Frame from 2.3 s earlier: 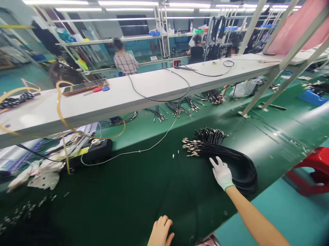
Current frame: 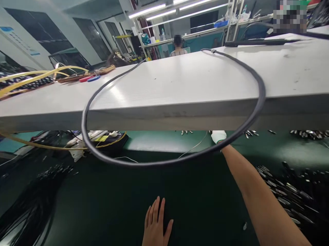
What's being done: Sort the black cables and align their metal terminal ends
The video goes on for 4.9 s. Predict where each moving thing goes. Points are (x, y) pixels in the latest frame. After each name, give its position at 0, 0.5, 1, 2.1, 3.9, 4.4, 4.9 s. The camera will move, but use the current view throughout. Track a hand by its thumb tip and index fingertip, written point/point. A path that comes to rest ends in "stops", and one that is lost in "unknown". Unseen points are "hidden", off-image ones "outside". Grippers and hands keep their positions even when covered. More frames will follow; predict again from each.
U-shaped bunch of black cables: hidden (223, 152) hidden (203, 221) hidden outside outside
left hand: (168, 218)/(164, 199) (171, 220)/(164, 201) (169, 218)/(165, 200) (169, 195)/(164, 185) unknown
right hand: (213, 132)/(214, 131) (242, 174)/(236, 164) unknown

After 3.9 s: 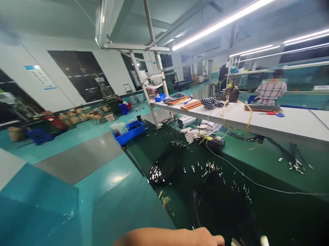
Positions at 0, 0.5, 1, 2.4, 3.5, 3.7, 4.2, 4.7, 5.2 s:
U-shaped bunch of black cables: hidden (214, 205) (231, 235) (235, 227) (230, 228) (230, 227) (232, 227) (230, 229) (230, 230)

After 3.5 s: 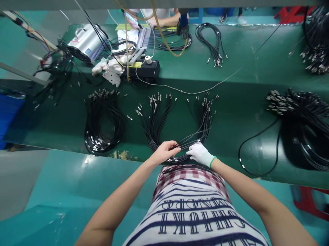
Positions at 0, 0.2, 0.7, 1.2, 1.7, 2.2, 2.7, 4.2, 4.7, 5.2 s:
U-shaped bunch of black cables: (176, 140) (176, 140) (176, 140) (176, 141) (176, 141) (177, 140) hidden (178, 158) stops
small bundle of black cables with metal terminals: hidden hidden hidden hidden hidden hidden (193, 141) (199, 150) (201, 153) (203, 155)
right hand: (190, 158)/(188, 156) (189, 157)/(189, 157) (187, 151)/(184, 151) (186, 158)/(187, 157) (187, 157)/(186, 156) (197, 147)/(195, 145) (208, 106)/(203, 104) (193, 131)/(188, 124) (193, 133)/(196, 129) (195, 133)/(194, 133)

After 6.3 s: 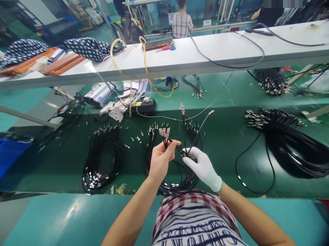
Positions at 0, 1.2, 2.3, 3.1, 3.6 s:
small bundle of black cables with metal terminals: (186, 171) (182, 168) (178, 161) (179, 167) (177, 168)
left hand: (176, 142)/(179, 144) (175, 134)/(181, 138) (160, 136)/(165, 148) (158, 142)/(163, 153) (161, 145)/(168, 157)
right hand: (184, 159)/(182, 152) (188, 152)/(188, 161) (184, 161)/(183, 158) (180, 167)/(179, 166) (180, 165)/(177, 161)

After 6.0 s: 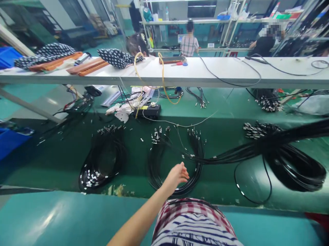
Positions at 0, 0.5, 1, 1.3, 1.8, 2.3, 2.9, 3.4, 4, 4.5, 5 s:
small bundle of black cables with metal terminals: hidden (254, 189) (236, 178) (218, 177) (212, 175) (212, 174) (211, 172) (210, 173) (208, 170) (196, 162) (191, 164)
left hand: (183, 159)/(186, 166) (175, 138)/(180, 139) (209, 153)/(204, 160) (204, 163)/(199, 170) (201, 164)/(198, 170) (203, 163)/(200, 170) (204, 168)/(200, 165) (195, 152)/(194, 156) (181, 147)/(181, 150) (176, 141)/(175, 140) (173, 143)/(171, 143)

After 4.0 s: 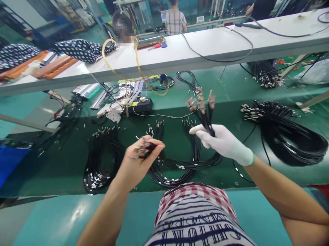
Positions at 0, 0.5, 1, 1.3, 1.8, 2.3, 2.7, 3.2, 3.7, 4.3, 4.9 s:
small bundle of black cables with metal terminals: (193, 164) (182, 157) (180, 158) (179, 158) (170, 146) (171, 147) stops
left hand: (162, 144)/(163, 147) (158, 138)/(158, 136) (157, 139)/(157, 139) (156, 139)/(155, 138) (163, 139)/(165, 138) (169, 139)/(170, 140) (169, 142)/(170, 149) (171, 144)/(171, 152) (169, 144)/(170, 152) (169, 146)/(168, 157) (168, 148)/(169, 157)
right hand: (197, 133)/(190, 133) (187, 134)/(182, 137) (181, 139)/(177, 140) (182, 138)/(178, 140) (163, 151)/(168, 152) (169, 150)/(171, 152) (169, 159)/(173, 158) (171, 163)/(170, 164) (167, 161)/(169, 163) (170, 162)/(171, 166) (170, 169)/(173, 164)

